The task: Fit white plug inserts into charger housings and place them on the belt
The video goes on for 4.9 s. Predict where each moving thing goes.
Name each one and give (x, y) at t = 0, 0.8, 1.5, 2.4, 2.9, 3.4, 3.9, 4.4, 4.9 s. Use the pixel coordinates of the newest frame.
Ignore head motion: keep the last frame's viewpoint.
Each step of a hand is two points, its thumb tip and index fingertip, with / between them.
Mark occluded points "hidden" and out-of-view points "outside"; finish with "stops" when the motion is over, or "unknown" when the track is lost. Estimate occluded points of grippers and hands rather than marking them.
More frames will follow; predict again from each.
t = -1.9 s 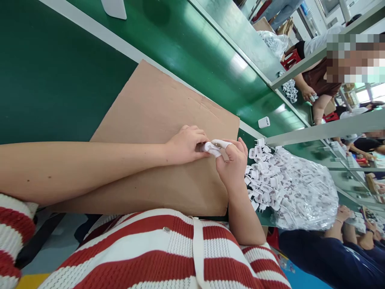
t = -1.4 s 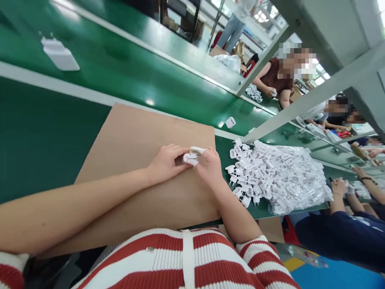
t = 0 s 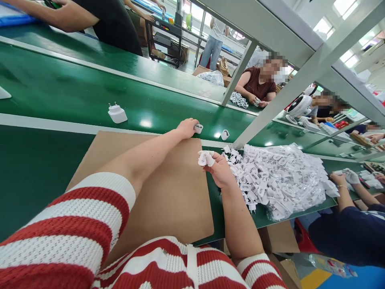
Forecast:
white charger housing: (198, 128) (170, 176) (159, 175) (149, 181) (149, 141) (130, 121) stops
white plug insert: (203, 159) (140, 170) (127, 172) (130, 182) (146, 137) (127, 116) stops
white charger housing: (225, 135) (225, 135) (225, 135) (225, 135) (225, 135) (225, 135) (180, 174) (165, 175) (160, 176)
white plug insert: hidden hidden hidden hidden hidden (211, 165) (189, 166) (156, 172) (158, 174)
left hand: (199, 132)/(199, 126) (183, 183)/(180, 174) (181, 180)/(179, 177) (181, 182)/(176, 179) (163, 142)/(160, 137) (171, 125)/(156, 114) (185, 173)/(187, 169) (185, 181)/(183, 178) (186, 180)/(183, 179)
right hand: (203, 155)/(199, 153) (186, 168)/(187, 164) (182, 174)/(176, 169) (186, 176)/(178, 176) (221, 184)/(215, 169) (213, 159)/(215, 156) (202, 162)/(203, 161) (184, 173)/(186, 168) (188, 174)/(185, 175)

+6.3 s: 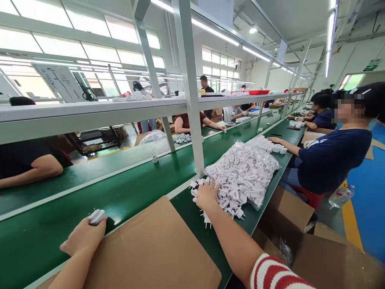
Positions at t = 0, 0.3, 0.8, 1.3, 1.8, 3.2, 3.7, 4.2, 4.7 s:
white charger housing: (99, 218) (90, 220) outside stops
white plug insert: (95, 214) (85, 217) (41, 237) (41, 237) (41, 237) (41, 237) (41, 237) (41, 237) hidden
white charger housing: hidden hidden (181, 172) (181, 172) (181, 172) (159, 190) (154, 236) (150, 260) (149, 261)
white plug insert: hidden hidden (183, 218) (177, 211) (177, 217) (172, 215) (161, 229) (151, 254) (149, 256)
left hand: (104, 218)/(98, 221) (106, 214)/(83, 211) (175, 217)/(168, 204) (177, 225)/(180, 215) (173, 225)/(175, 218) (168, 193)/(156, 187) (169, 233)/(156, 233) (160, 260)/(157, 258) (159, 260)/(157, 260)
right hand: (196, 200)/(200, 187) (191, 213)/(189, 201) (184, 217)/(184, 216) (178, 211)/(178, 211) (177, 217)/(177, 218) (168, 215)/(170, 210) (160, 226)/(162, 222) (160, 248)/(149, 247) (162, 247)/(148, 252)

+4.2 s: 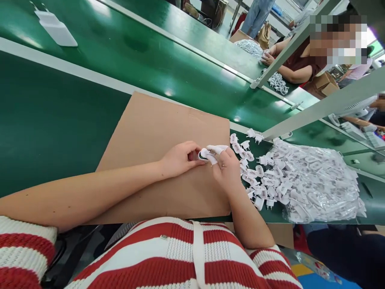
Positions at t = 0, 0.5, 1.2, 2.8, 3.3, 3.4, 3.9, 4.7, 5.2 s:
white charger housing: (203, 155) (199, 153) (198, 154) (199, 171) (175, 91) (171, 75) (173, 73) (162, 67) (162, 67)
white plug insert: (206, 153) (199, 150) (198, 151) (199, 178) (171, 77) (172, 64) (172, 65) (153, 57) (153, 57)
white charger housing: (266, 123) (266, 123) (266, 123) (266, 123) (266, 123) (266, 123) (266, 123) (260, 109) (218, 157)
white plug insert: hidden hidden hidden hidden hidden hidden (237, 144) (228, 145) (223, 148)
left hand: (206, 162)/(202, 157) (206, 161)/(201, 158) (207, 161)/(201, 158) (207, 175)/(204, 158) (188, 99)/(181, 100) (182, 90)/(176, 90) (170, 83)/(154, 62) (230, 113)/(227, 110) (208, 166)/(207, 153)
right hand: (213, 156)/(208, 148) (214, 158)/(205, 150) (212, 156)/(204, 150) (215, 159)/(218, 145) unknown

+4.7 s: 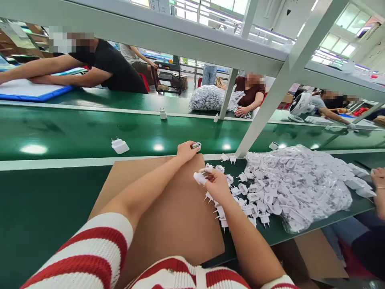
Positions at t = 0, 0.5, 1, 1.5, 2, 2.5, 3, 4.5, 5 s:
white charger housing: (196, 146) (172, 194) (166, 196) (163, 198) (163, 196) (183, 192) (190, 198) (180, 198) (175, 193)
white plug insert: (199, 177) (173, 182) (169, 190) (162, 196) (161, 194) (184, 188) (190, 194) (181, 195) (174, 190)
left hand: (200, 148)/(198, 146) (186, 204)/(185, 191) (184, 201)/(184, 196) (183, 200)/(184, 196) (183, 198)/(182, 196) (183, 198)/(183, 197) (184, 200)/(182, 193) (183, 203)/(184, 194) (179, 192)/(177, 185)
right hand: (197, 178)/(198, 174) (191, 183)/(193, 176) (186, 191)/(188, 186) (187, 196)/(178, 193) (187, 195)/(178, 191) (185, 194)/(179, 192) (240, 208)/(252, 203) (249, 201)/(250, 194) (211, 172)/(206, 168)

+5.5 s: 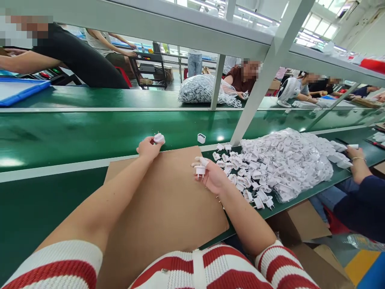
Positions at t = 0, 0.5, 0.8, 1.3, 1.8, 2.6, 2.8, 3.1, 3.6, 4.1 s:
white charger housing: (159, 140) (150, 139) stops
white plug insert: (158, 136) (148, 135) stops
white charger housing: (202, 138) (202, 138) (192, 143) (159, 187) (158, 188) (155, 189) (152, 191) (143, 189) stops
white plug insert: (200, 170) (201, 165) (199, 160) (175, 179) (160, 185) (169, 186) (166, 186) (162, 191) (149, 202) (156, 194)
left hand: (162, 142)/(157, 140) (199, 141)/(187, 134) (192, 149)/(189, 140) (184, 194)/(181, 177) (181, 191)/(181, 187) (181, 190)/(180, 188) (180, 189)/(182, 183) (173, 195)/(174, 180) (164, 203)/(167, 182) (166, 180)/(175, 185)
right hand: (199, 159)/(199, 159) (195, 169)/(205, 159) (199, 167)/(201, 156) (188, 180)/(186, 170) (185, 182)/(174, 178) (189, 184)/(179, 182) (183, 187)/(178, 171) (185, 184)/(177, 177) (186, 193)/(174, 188) (178, 194)/(172, 186)

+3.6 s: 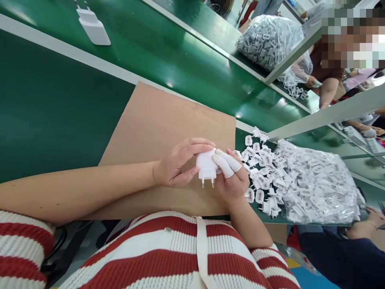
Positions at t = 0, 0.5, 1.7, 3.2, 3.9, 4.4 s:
white charger housing: (206, 160) hidden (219, 169) (200, 81) (182, 46) (182, 46)
white plug insert: hidden (218, 162) (218, 156) (199, 72) (178, 33) (178, 33)
white plug insert: hidden hidden hidden (236, 152) (231, 150) (224, 148)
left hand: (200, 169)/(217, 151) (205, 142)/(207, 151) (211, 156)/(199, 155) (196, 84)/(184, 66) (213, 136)/(210, 121) (223, 152)/(223, 147)
right hand: (217, 167)/(214, 159) (209, 164)/(209, 153) (205, 169)/(207, 160) (238, 156)/(236, 148) (226, 153)/(236, 139) (221, 154)/(230, 141)

